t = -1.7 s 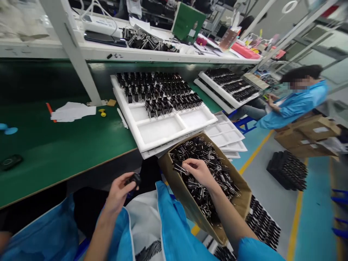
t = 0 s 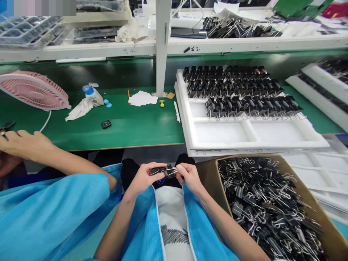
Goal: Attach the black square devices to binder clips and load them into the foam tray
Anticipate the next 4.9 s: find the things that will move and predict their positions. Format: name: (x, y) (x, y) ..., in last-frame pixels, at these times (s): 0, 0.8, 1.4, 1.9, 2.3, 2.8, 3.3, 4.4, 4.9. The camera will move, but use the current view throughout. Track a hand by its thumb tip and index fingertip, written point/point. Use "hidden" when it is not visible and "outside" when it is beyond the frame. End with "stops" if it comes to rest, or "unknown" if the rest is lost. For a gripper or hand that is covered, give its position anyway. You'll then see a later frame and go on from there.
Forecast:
black square device: (162, 170) (205, 116) (208, 101) (203, 104) stops
black square device: (106, 125) (106, 125) (109, 121) (134, 122) (153, 145) (158, 159) (161, 163) (164, 158) (175, 163)
black binder clip: (154, 172) (202, 111) (207, 96) (202, 100) stops
black binder clip: (170, 171) (206, 124) (204, 108) (204, 111) stops
black binder clip: hidden hidden hidden hidden (234, 171) (171, 162) (168, 165) (163, 166) (172, 168)
left hand: (166, 174)/(167, 165) (127, 126)/(117, 123) (118, 118)/(109, 117) (140, 122)/(136, 117) (155, 145)/(154, 142) (158, 157)/(159, 154) (163, 160)/(161, 157) (168, 159)/(166, 152) (179, 166)/(177, 161)
right hand: (176, 164)/(177, 175) (206, 122)/(210, 125) (216, 98)/(220, 102) (232, 167)/(237, 172) (238, 169)/(233, 179) (178, 163)/(173, 166) (175, 165)/(168, 163) (240, 187)/(238, 187) (263, 179)/(268, 190)

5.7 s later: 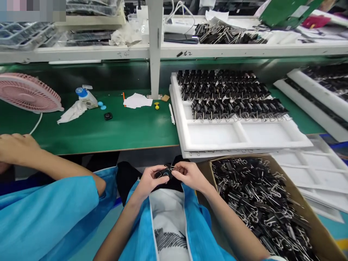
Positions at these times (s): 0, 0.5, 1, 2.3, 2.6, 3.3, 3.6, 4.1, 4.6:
black square device: (165, 173) (164, 178) (163, 181) (189, 106) stops
black square device: (108, 116) (108, 116) (108, 116) (108, 116) (107, 119) (132, 137) (144, 146) (169, 168) (165, 171)
black binder clip: (158, 175) (156, 177) (155, 180) (188, 103) stops
black binder clip: (171, 172) (172, 178) (171, 182) (190, 112) stops
black binder clip: hidden hidden hidden hidden hidden hidden (232, 166) (205, 185) (176, 174)
left hand: (170, 178)/(169, 169) (166, 181)/(168, 171) (166, 184)/(170, 176) (130, 147)/(128, 143) (110, 118)/(104, 118) unknown
right hand: (172, 171)/(176, 174) (177, 176)/(179, 183) (174, 183)/(171, 178) (188, 109)/(191, 107) (215, 115)/(216, 112) (231, 170)/(229, 165) (231, 169)/(231, 171) (217, 187)/(210, 192) (183, 171)/(177, 174)

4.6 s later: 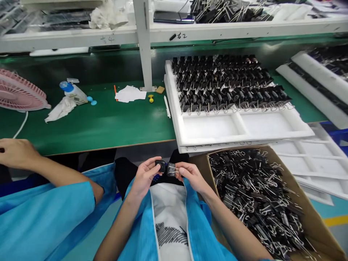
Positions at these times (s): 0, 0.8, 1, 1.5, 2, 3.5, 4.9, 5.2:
black square device: (161, 166) (162, 162) (161, 162) (160, 161) (174, 170) (165, 169) (297, 115) (297, 115)
black square device: hidden (90, 122) (90, 122) (90, 122) (90, 122) (90, 122) hidden (113, 120)
black binder clip: (171, 170) (162, 165) (160, 167) (154, 170) (165, 170) (155, 168) (293, 109) (293, 109)
black binder clip: hidden hidden hidden (226, 167) (182, 168) (173, 170) (302, 122) (302, 122)
left hand: (162, 165)/(161, 157) (168, 164)/(163, 157) (166, 164)/(163, 155) (165, 163)/(162, 156) (180, 174)/(180, 168) (168, 172)/(170, 164) unknown
right hand: (179, 167)/(173, 169) (178, 169)/(172, 165) (205, 164)/(201, 165) (227, 165)/(223, 166) (188, 163)/(185, 170) (180, 166)/(177, 172) (325, 135)/(323, 136) (218, 163)/(218, 160)

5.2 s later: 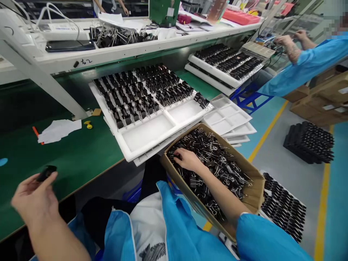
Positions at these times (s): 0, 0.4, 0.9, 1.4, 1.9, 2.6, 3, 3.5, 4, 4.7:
black square device: (47, 173) (118, 185) (127, 189) (123, 194) (124, 191) (124, 191) (113, 190) (120, 190) (124, 197) (130, 200)
black binder clip: hidden (181, 150) (135, 186) (129, 192) (134, 188) (132, 192) (119, 199) (119, 201) (117, 201) (121, 205)
black binder clip: hidden hidden hidden hidden hidden hidden hidden (184, 156) (137, 188) (139, 196)
left hand: (59, 171)/(51, 173) (117, 185)/(114, 180) (125, 192)/(122, 190) (124, 195)/(121, 191) (120, 191)/(121, 189) (124, 193)/(123, 187) (112, 192)/(112, 184) (121, 191)/(121, 185) (125, 197)/(126, 188) (130, 201)/(132, 191)
right hand: (175, 158)/(174, 155) (179, 148)/(179, 154) (133, 180)/(136, 185) (129, 190)/(136, 191) (136, 189)/(140, 193) (139, 194)/(142, 194) (182, 157)/(184, 157) (181, 156)/(184, 159) (140, 190)/(141, 188) (139, 191)/(137, 192)

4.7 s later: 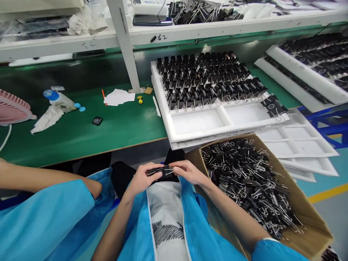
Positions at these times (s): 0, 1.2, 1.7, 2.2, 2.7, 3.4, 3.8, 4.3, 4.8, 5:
black square device: (160, 173) (274, 101) (264, 107) stops
black square device: (97, 120) hidden (145, 149) (157, 167) (153, 166) (153, 163) (153, 164) (155, 167) (156, 167) (158, 166)
black binder clip: (152, 173) (271, 96) (261, 102) stops
black binder clip: (168, 173) (276, 108) (269, 112) stops
black binder clip: hidden hidden hidden hidden (214, 149) (185, 166) (167, 164) (164, 167) stops
right hand: (173, 168)/(167, 169) (277, 106)/(277, 104) (285, 120)/(284, 120) (203, 158)/(200, 158) (212, 151)/(214, 154) (191, 168)/(189, 176) (173, 162)/(170, 169) (170, 166)/(164, 166) (168, 169)/(163, 167) (170, 170)/(166, 170)

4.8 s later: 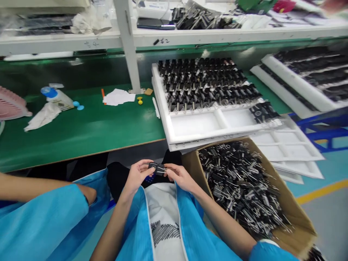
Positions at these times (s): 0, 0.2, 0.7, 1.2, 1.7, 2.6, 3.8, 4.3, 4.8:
black square device: (153, 167) (154, 167) (156, 166) (147, 162) (147, 162) (152, 169) (158, 175) (252, 116) (253, 108)
black binder clip: (160, 170) (161, 170) (163, 168) (151, 169) (145, 170) (144, 171) (149, 175) (250, 111) (249, 104)
black binder clip: hidden hidden hidden hidden (214, 149) (163, 167) (165, 176) (254, 123) (256, 114)
left hand: (155, 168)/(153, 163) (158, 168)/(155, 162) (159, 166)/(156, 161) (149, 162)/(148, 154) (149, 161)/(149, 157) (153, 171)/(153, 164) (159, 176)/(160, 169) (141, 155)/(140, 148) (130, 152)/(126, 146)
right hand: (165, 169)/(160, 168) (167, 171)/(164, 171) (169, 168)/(163, 168) (211, 150)/(213, 151) (214, 150)/(218, 152) (170, 163)/(164, 165) (166, 174)/(160, 165) (255, 123)/(252, 122) (257, 112)/(262, 108)

